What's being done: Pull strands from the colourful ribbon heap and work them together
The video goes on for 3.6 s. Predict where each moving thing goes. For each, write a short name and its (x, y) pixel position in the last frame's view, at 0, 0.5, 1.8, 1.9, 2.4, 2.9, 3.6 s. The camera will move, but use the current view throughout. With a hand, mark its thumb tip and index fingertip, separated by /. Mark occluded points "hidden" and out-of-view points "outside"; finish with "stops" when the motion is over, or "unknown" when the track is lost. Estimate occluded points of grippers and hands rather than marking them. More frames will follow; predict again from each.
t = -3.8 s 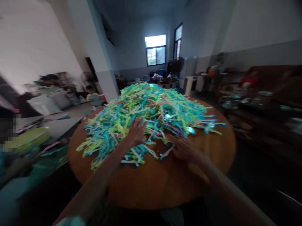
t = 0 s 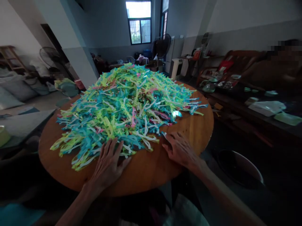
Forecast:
yellow and white strand: hidden hidden (143, 142) (142, 141) (145, 145) (152, 153) (152, 160)
left hand: (128, 157)/(125, 141) (126, 126)/(124, 121) (136, 142)/(137, 138) (137, 141)/(136, 138) (137, 149)/(142, 145) (145, 159)/(148, 159) (150, 163)/(150, 165)
right hand: (165, 143)/(165, 137) (167, 144)/(164, 140) (159, 153)/(155, 150) (160, 151)/(157, 147) (162, 151)/(159, 151) (161, 158)/(158, 160) (161, 163)/(154, 161)

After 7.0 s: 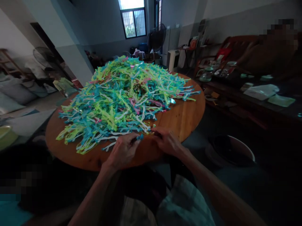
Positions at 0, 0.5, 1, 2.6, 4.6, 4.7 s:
blue and white strand: (136, 139) (145, 139) (146, 140) hidden hidden hidden
left hand: (139, 141)/(141, 140) (142, 144)/(144, 142) (141, 146)/(143, 146) unknown
right hand: (153, 136)/(149, 134) (153, 142)/(146, 137) (153, 144)/(146, 138) (153, 133)/(150, 128) unknown

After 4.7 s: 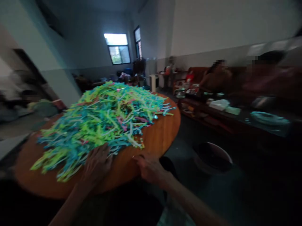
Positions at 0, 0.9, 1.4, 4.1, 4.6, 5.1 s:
small multicoloured stick insert: (134, 157) (135, 156) (134, 154) hidden (136, 151) (140, 155)
right hand: (137, 165)/(131, 159) (139, 160)/(133, 157) (139, 159)/(134, 155) unknown

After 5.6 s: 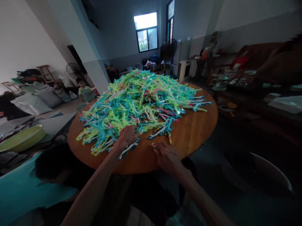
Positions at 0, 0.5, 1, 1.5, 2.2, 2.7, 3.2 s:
blue and white strand: (128, 149) (147, 151) (155, 147) (156, 149) (158, 149) stops
small multicoloured stick insert: (154, 146) (159, 141) (161, 142) (162, 146) (163, 147) (162, 147) hidden
left hand: (139, 132)/(136, 133) (141, 155)/(144, 151) (153, 150)/(154, 150) (154, 152)/(158, 151) (155, 152)/(159, 151) (157, 152)/(157, 156) (155, 151)/(156, 154)
right hand: (157, 148)/(155, 148) (160, 143)/(158, 145) (162, 145)/(159, 144) (164, 148)/(160, 145) (165, 150)/(161, 146) (163, 149)/(160, 146) (163, 150)/(158, 149)

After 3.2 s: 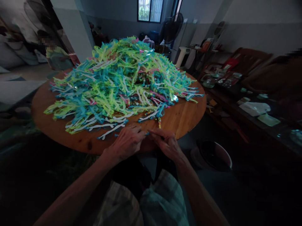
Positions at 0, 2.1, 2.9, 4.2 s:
blue and white strand: (147, 133) (114, 156) hidden hidden
left hand: (143, 135)/(143, 138) (94, 170)/(98, 162) (114, 141)/(119, 133) unknown
right hand: (151, 135)/(146, 133) (148, 132)/(145, 134) (148, 130)/(146, 124) unknown

